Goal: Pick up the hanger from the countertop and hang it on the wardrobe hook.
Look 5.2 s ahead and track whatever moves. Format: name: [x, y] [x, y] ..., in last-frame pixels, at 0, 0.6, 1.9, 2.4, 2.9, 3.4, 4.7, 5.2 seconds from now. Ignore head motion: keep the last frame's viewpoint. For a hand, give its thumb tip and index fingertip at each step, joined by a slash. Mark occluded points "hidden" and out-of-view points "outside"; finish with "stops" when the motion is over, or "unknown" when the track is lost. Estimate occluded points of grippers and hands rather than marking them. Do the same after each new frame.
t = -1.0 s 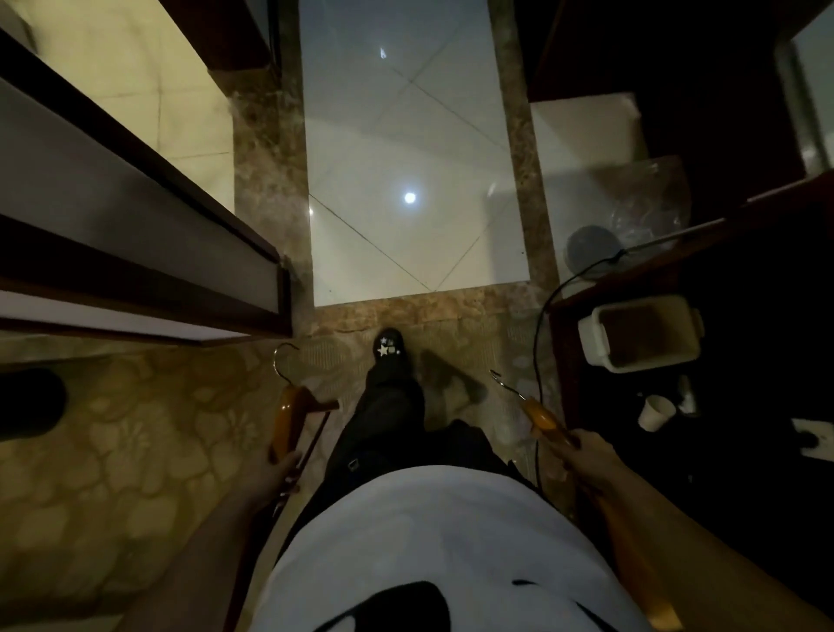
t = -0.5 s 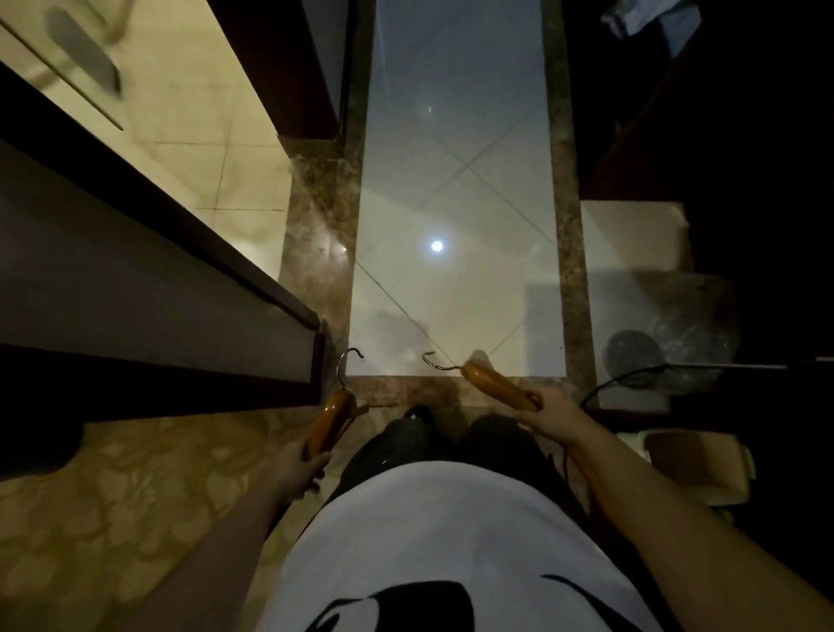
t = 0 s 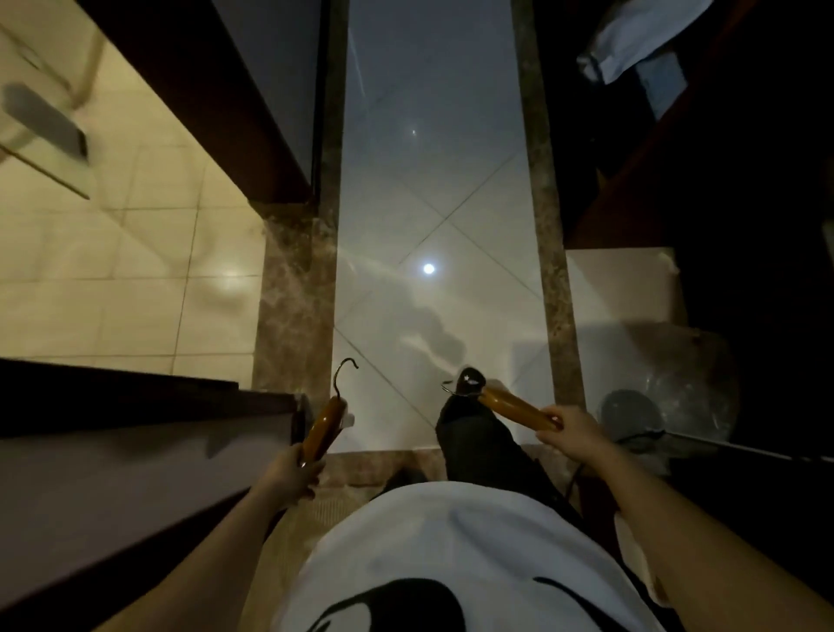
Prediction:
wide-shouldered wooden hanger: [322, 433] [401, 222] outside outside outside outside hidden hidden
wooden hanger with trouser bar: [519, 410] [548, 271] [558, 29] outside outside outside hidden hidden
left hand: [322, 465]/[316, 460] [398, 239]/[395, 238] outside outside outside outside unknown
right hand: [538, 436]/[534, 427] [561, 272]/[557, 274] [569, 8]/[566, 25] outside outside outside unknown

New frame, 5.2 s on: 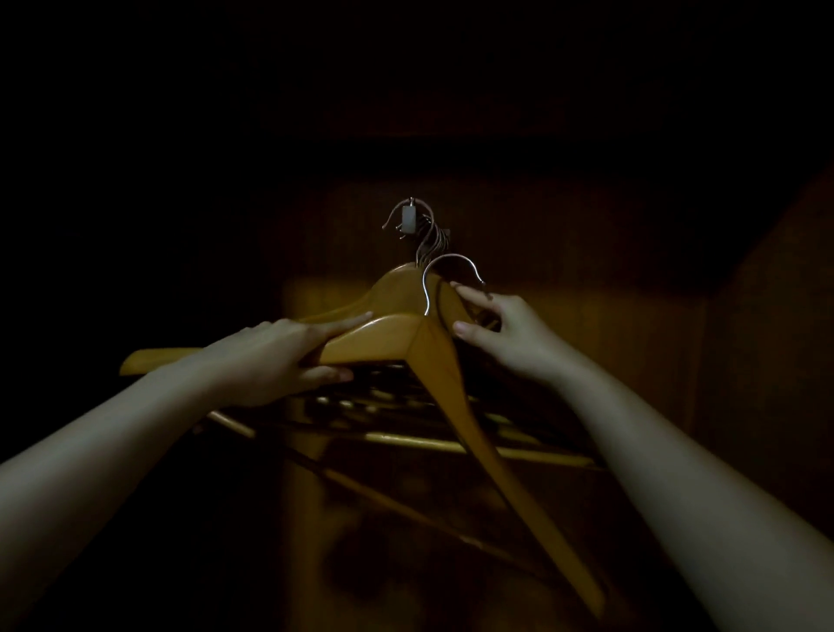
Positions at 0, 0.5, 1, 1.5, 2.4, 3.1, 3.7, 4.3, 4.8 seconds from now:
wide-shouldered wooden hanger: [407, 345] [385, 378] outside outside outside outside outside [440, 278] [402, 308]
wooden hanger with trouser bar: [420, 292] [418, 335] [418, 335] [418, 335] [418, 335] [418, 335] [418, 335] hidden hidden
left hand: [350, 376]/[378, 305] [340, 415]/[352, 337] outside/[290, 585] unknown
right hand: [452, 324]/[449, 278] [472, 358]/[474, 308] outside/[400, 572] outside outside outside outside/[447, 522] [472, 330]/[488, 214] [433, 344]/[437, 257]

